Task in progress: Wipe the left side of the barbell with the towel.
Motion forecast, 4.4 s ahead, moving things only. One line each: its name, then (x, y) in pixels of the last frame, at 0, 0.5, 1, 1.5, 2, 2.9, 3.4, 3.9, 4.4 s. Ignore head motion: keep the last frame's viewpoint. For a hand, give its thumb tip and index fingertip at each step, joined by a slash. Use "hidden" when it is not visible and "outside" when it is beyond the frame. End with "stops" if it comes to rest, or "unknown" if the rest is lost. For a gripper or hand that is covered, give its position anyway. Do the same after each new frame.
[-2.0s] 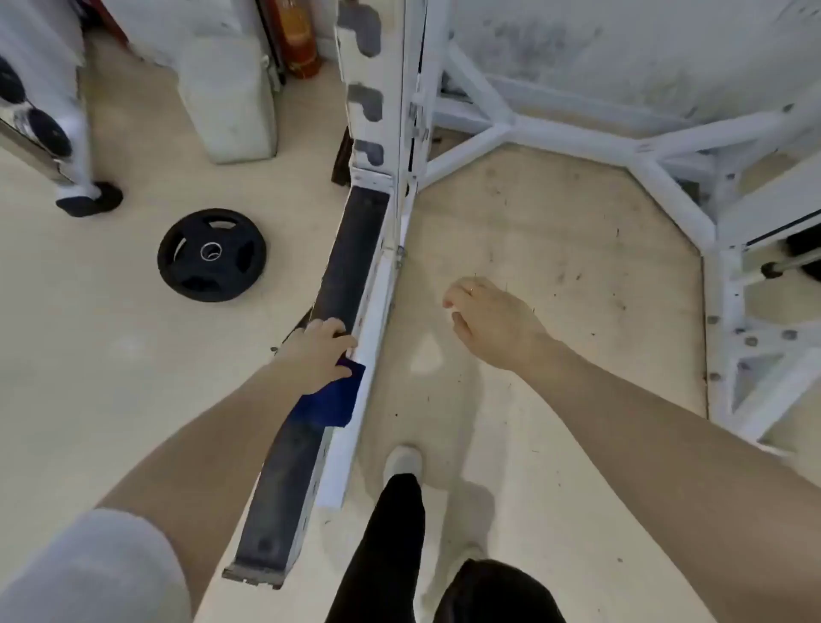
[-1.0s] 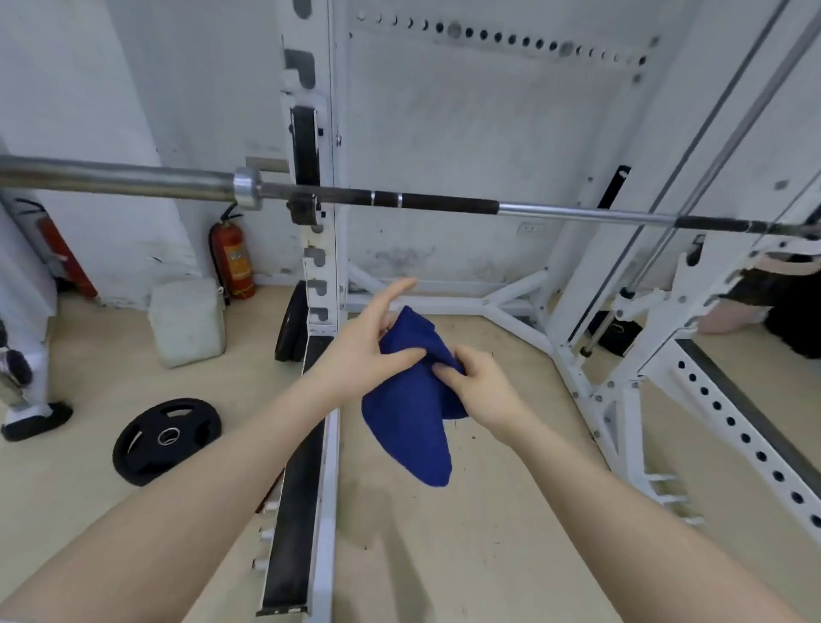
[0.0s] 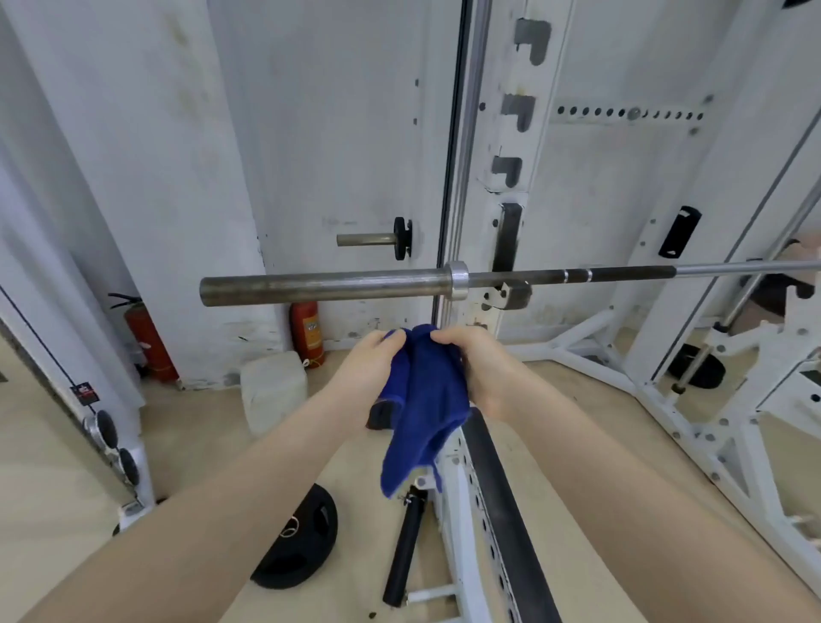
blue towel: (422, 401) (295, 273) (215, 269) (236, 294) (281, 279) (289, 282) (269, 282) (268, 286) (254, 290)
left hand: (403, 326)/(411, 336) (280, 238)/(288, 220) (207, 289)/(207, 266) (219, 292)/(226, 277) (218, 291)/(227, 275) (215, 280)/(226, 282) (217, 273)/(221, 297) (209, 279)/(221, 289) (208, 273)/(224, 286)
right hand: (425, 338)/(411, 346) (292, 241)/(291, 225) (213, 228)/(213, 224) (228, 274)/(245, 277) (285, 262)/(292, 274) (291, 266)/(302, 271) (230, 287)/(234, 281) (229, 266)/(236, 273) (239, 280)/(256, 288)

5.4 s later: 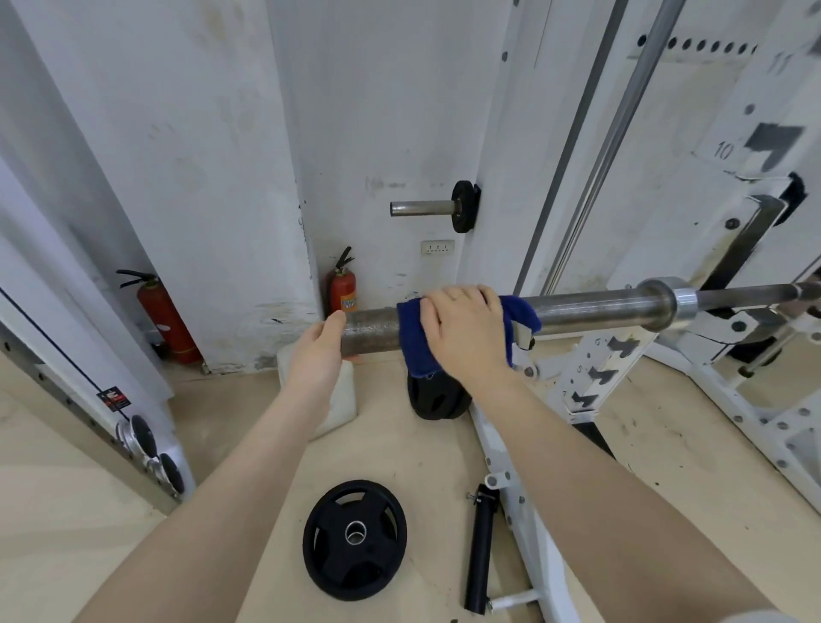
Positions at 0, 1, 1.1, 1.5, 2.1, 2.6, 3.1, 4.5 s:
blue towel: (449, 334) (533, 333) (549, 323) (570, 337) (603, 318) (600, 319) (602, 313) (375, 333)
left hand: (339, 311)/(350, 322) (442, 356)/(445, 316) (444, 356)/(446, 315) (442, 357)/(444, 315) (537, 321)/(528, 287) (521, 346)/(516, 308) (535, 320)/(532, 287) (263, 298)/(278, 290)
right hand: (432, 301)/(433, 314) (519, 292)/(514, 301) (562, 283)/(559, 303) (555, 293)/(541, 296) (619, 281)/(620, 289) (593, 282)/(582, 302) (549, 288)/(547, 299) (293, 312)/(319, 319)

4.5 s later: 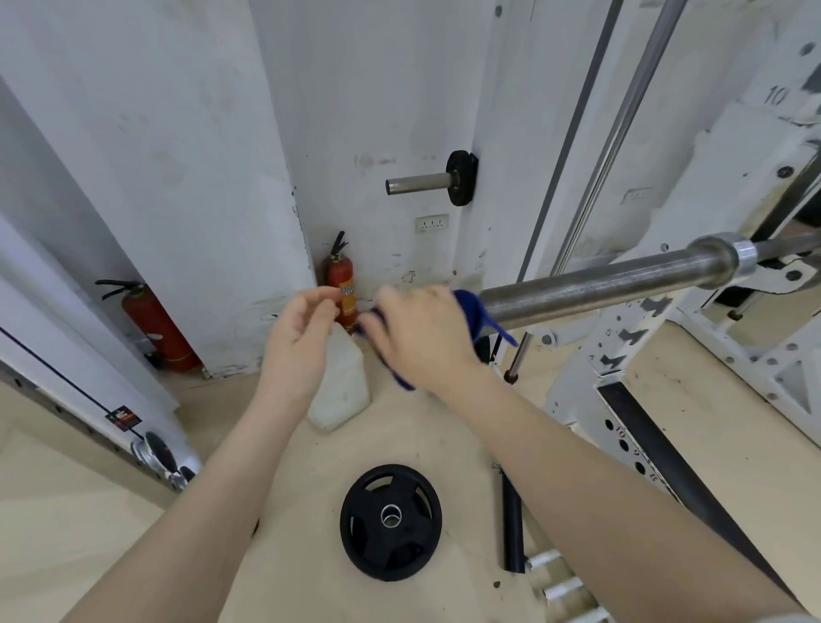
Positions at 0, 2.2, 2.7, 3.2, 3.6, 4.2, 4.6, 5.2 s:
blue towel: (452, 324) hidden hidden hidden hidden (711, 254) (695, 269) (607, 291)
left hand: (329, 299)/(343, 289) (432, 336)/(426, 297) (460, 322)/(435, 286) (600, 306)/(591, 258) (576, 296)/(582, 260) (571, 312)/(574, 274) (578, 298)/(578, 263) (554, 307)/(535, 244)

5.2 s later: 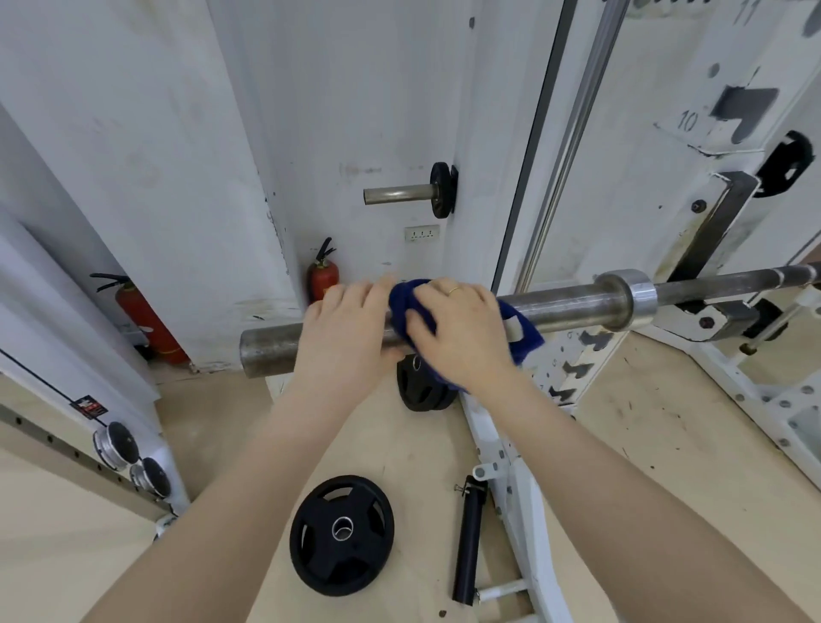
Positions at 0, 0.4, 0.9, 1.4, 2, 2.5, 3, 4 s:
blue towel: (468, 328) (452, 325) (491, 309) (533, 310) (585, 314) (588, 305) (624, 306) (627, 319)
left hand: (404, 340)/(389, 273) (349, 369)/(347, 312) (361, 333)/(352, 309) (390, 324)/(375, 304) (522, 321)/(521, 277) (555, 334)/(551, 308) (588, 316)/(581, 262) (563, 342)/(564, 291)
right hand: (415, 307)/(420, 309) (376, 295)/(387, 306) (457, 289)/(464, 296) (516, 295)/(523, 296) (594, 319)/(594, 282) (596, 302)/(594, 279) (618, 280)/(614, 260) (592, 263)/(591, 274)

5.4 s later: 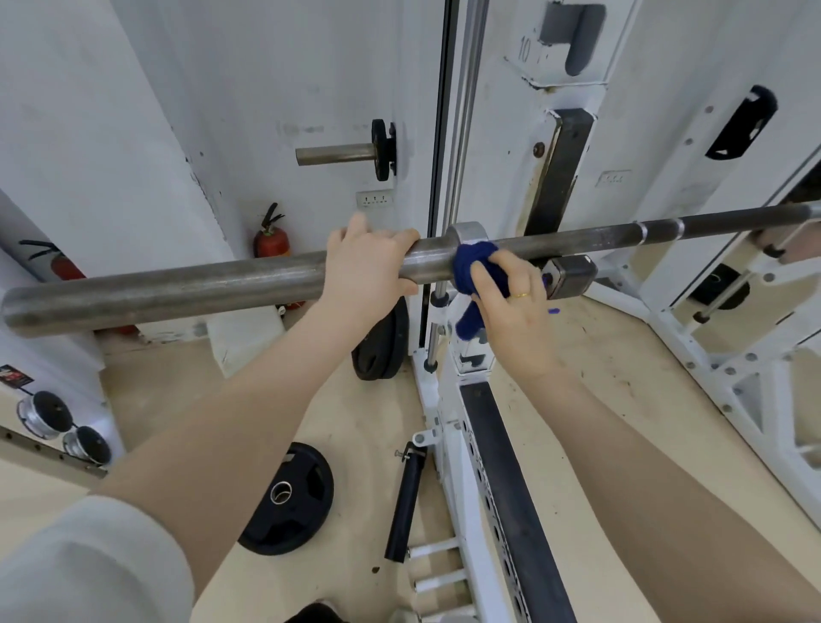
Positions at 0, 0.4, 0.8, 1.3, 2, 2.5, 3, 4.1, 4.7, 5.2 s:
blue towel: (477, 283) (450, 333) (448, 306) (463, 293) (490, 270) (509, 266) (502, 319) (552, 283) (591, 263) (639, 242)
left hand: (419, 273)/(416, 231) (419, 276)/(416, 227) (420, 278)/(417, 225) (422, 276)/(419, 220) (422, 268)/(418, 224) (420, 267)/(414, 218) (409, 271)/(415, 226) (466, 288)/(467, 225) (475, 273)/(475, 214) (509, 255)/(529, 208)
right hand: (470, 277)/(468, 264) (486, 315)/(480, 292) (481, 260)/(471, 257) unknown

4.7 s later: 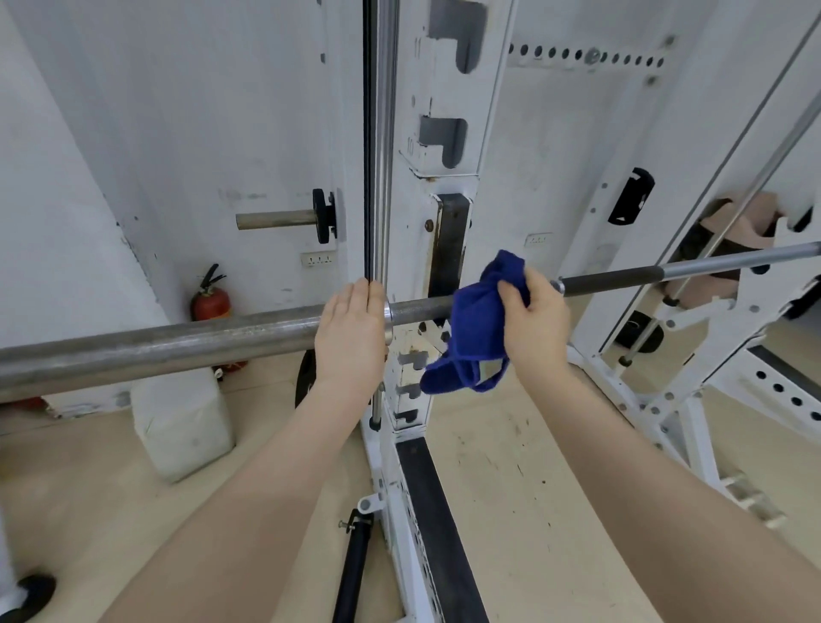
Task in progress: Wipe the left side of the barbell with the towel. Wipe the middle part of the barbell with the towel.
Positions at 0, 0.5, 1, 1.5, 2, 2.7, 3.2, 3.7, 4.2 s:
blue towel: (480, 321) (526, 300) (540, 297) (539, 300) (547, 299) (589, 288) (587, 290) (569, 298) (586, 292)
left hand: (382, 333)/(378, 279) (413, 315)/(428, 273) (418, 324)/(415, 286) (413, 318)/(413, 284) (468, 289)/(464, 284) (496, 302)/(496, 288) (490, 301)/(494, 273) (489, 307)/(503, 290) (544, 283)/(540, 260)
right hand: (505, 279)/(498, 273) (479, 296)/(468, 278) (480, 291)/(468, 288) (479, 290)/(473, 289) (471, 294)/(481, 292) (519, 278)/(527, 280) (520, 276)/(527, 290) (560, 290)/(566, 287) (591, 309)/(587, 283)

